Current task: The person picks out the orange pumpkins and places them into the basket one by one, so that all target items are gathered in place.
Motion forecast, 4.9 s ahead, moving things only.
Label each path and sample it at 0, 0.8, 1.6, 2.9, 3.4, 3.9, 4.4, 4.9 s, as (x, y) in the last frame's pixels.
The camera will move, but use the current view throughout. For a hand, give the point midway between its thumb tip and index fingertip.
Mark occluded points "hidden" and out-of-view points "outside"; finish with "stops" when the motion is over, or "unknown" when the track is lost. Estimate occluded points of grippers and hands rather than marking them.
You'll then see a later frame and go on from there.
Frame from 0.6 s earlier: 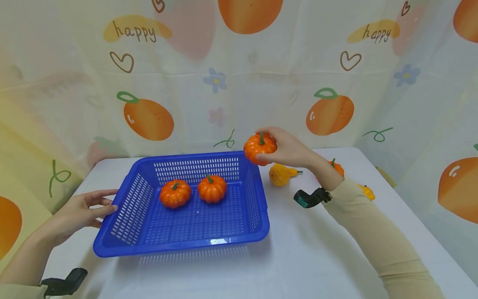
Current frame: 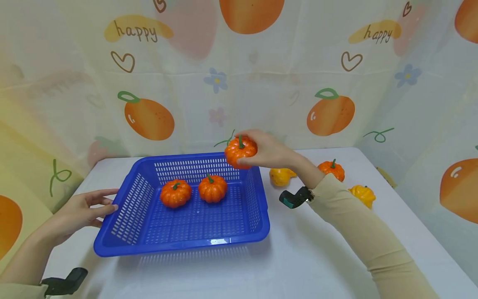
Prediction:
orange pumpkin: (240, 152) (209, 163) (180, 179) (167, 223) stops
right hand: (232, 150) (201, 160) (172, 178) (158, 220) stops

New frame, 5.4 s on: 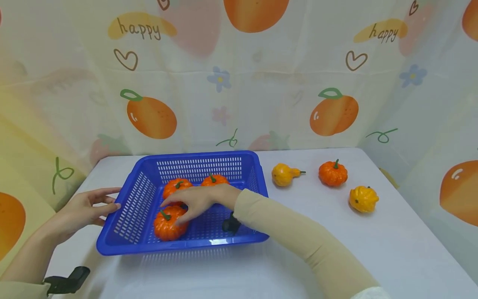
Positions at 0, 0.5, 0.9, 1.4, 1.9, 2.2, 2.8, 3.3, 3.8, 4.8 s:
right hand: (164, 215) (178, 208) (187, 193) (209, 173) (243, 149) (266, 141) (304, 136) (319, 143) (327, 151) (325, 165)

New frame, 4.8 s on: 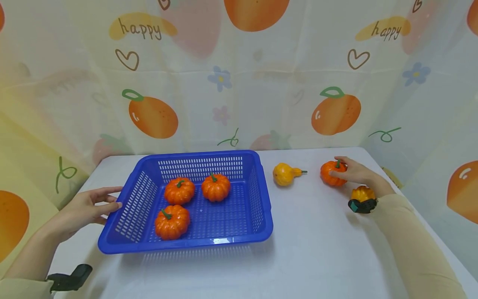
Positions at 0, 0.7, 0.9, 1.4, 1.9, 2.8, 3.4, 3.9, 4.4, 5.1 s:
orange pumpkin: (335, 174) (334, 173) (334, 173) (331, 171) (326, 164) (307, 156) (286, 156) (267, 159) (246, 166) (219, 182)
right hand: (327, 165) (326, 167) (326, 167) (324, 164) (318, 159) (300, 152) (278, 153) (257, 157) (237, 163) (213, 180)

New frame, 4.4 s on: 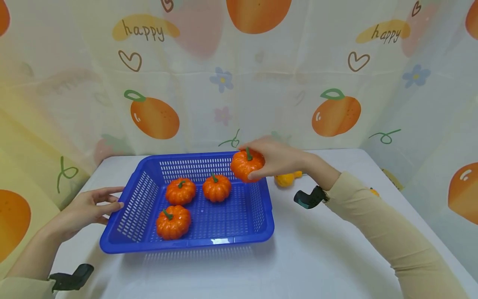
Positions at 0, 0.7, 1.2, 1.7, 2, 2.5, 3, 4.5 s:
orange pumpkin: (248, 165) (221, 182) (213, 196) (210, 208) (211, 209) (212, 214) (212, 218) (214, 217)
right hand: (239, 164) (214, 180) (204, 196) (203, 207) (204, 209) (204, 214) (204, 219) (228, 174)

